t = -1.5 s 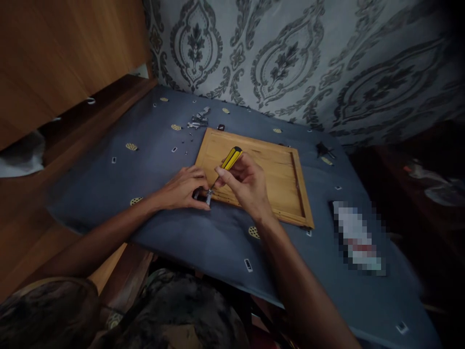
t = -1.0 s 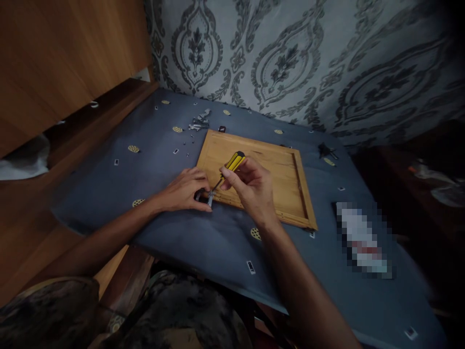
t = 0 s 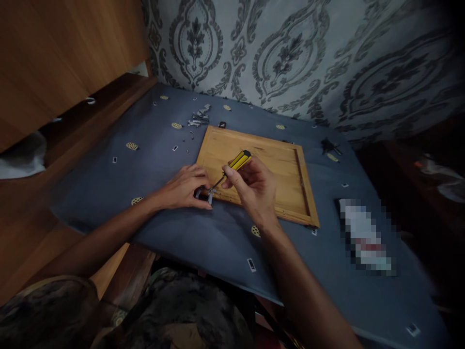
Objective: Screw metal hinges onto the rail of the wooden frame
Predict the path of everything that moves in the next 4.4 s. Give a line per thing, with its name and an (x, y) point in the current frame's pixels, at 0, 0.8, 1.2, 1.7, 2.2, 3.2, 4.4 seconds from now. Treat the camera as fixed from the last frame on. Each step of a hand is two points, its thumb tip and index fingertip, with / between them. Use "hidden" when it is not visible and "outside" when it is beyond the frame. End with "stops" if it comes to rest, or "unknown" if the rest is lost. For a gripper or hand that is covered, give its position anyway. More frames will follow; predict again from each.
yellow and black screwdriver: (233, 167) (243, 165) (234, 167) (229, 165) (229, 169) (233, 166) (237, 169)
right hand: (221, 168)/(230, 171) (227, 164)/(243, 170) (220, 168)/(237, 173) (219, 169)/(223, 167) (217, 171)/(227, 169) (219, 169)/(232, 171) (220, 167)/(229, 167)

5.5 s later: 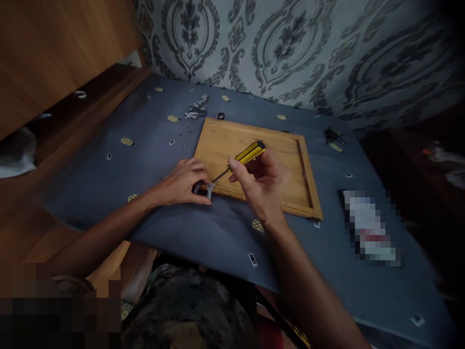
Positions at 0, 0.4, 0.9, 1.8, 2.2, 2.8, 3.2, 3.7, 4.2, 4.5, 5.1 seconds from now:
yellow and black screwdriver: (241, 159) (236, 161) (238, 160) (231, 161) (244, 160) (235, 162) (232, 162) (239, 162) (239, 162) (235, 163) (234, 162)
right hand: (223, 158)/(241, 167) (218, 161)/(238, 169) (219, 160)/(239, 170) (216, 165)/(224, 163) (222, 159)/(241, 165) (218, 161)/(236, 170) (218, 163)/(225, 166) (221, 159)/(239, 167) (219, 160)/(239, 167) (216, 161)/(236, 168) (216, 164)/(238, 167)

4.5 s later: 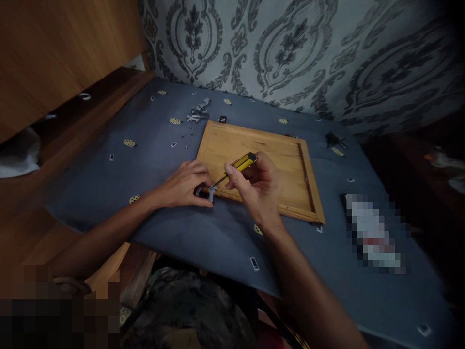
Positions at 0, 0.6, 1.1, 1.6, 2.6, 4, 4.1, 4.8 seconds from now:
yellow and black screwdriver: (238, 166) (236, 165) (242, 163) (238, 164) (242, 164) (249, 172) (247, 173) (249, 169)
right hand: (219, 164)/(238, 171) (218, 167)/(240, 170) (226, 162)/(248, 171) (220, 164)/(242, 170) (226, 160)/(245, 170) (247, 162)/(255, 172) (247, 165)/(258, 170) (212, 187)/(208, 190)

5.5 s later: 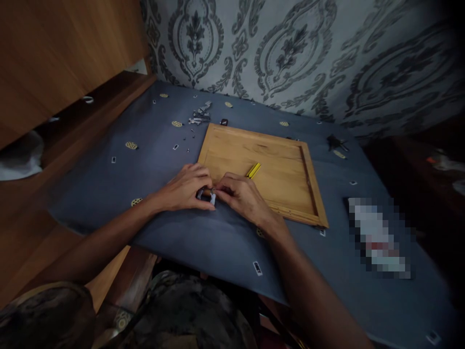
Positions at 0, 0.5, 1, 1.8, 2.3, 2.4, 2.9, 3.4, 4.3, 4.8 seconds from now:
right hand: (214, 191)/(215, 195) (214, 191)/(210, 193) (215, 189)/(215, 191) (215, 190)/(209, 192) (220, 185)/(217, 188) (220, 187)/(216, 191) (218, 195)/(210, 194) (219, 192)/(211, 193) (190, 151)/(184, 150) (197, 142)/(193, 143)

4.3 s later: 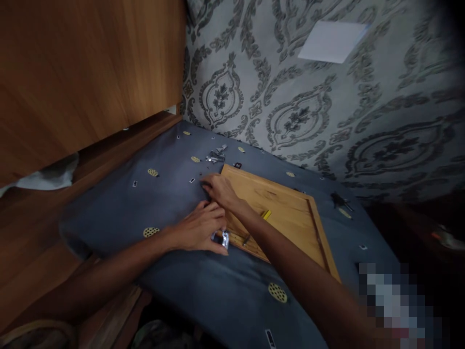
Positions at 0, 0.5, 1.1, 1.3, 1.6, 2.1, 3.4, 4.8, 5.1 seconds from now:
small screw: hidden (215, 177) (243, 214) (246, 217) (244, 226) (248, 223) (230, 234) stops
left hand: (228, 257)/(219, 234) (228, 257)/(218, 234) (225, 249)/(218, 233) (223, 245)/(218, 233) (222, 244)/(221, 232) (228, 250)/(220, 232) stops
right hand: (205, 186)/(199, 184) (215, 181)/(210, 180) (241, 214)/(243, 213) (241, 220)/(246, 217) (244, 226)/(248, 223) (246, 228)/(246, 223) (230, 237)/(225, 237) stops

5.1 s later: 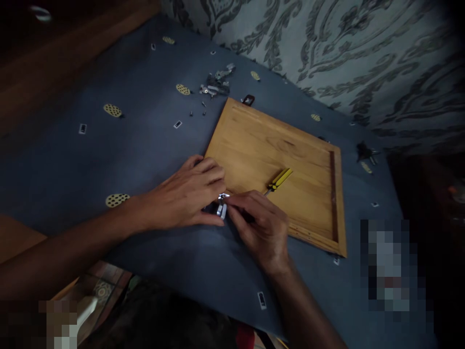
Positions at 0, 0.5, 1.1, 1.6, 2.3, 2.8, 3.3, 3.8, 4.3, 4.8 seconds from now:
right hand: (227, 202)/(217, 205) (225, 203)/(216, 205) (225, 204)/(219, 206) (228, 205)/(224, 202) (229, 205)/(222, 206) (229, 203)/(226, 206) (229, 203)/(228, 207) (228, 202)/(228, 205) stops

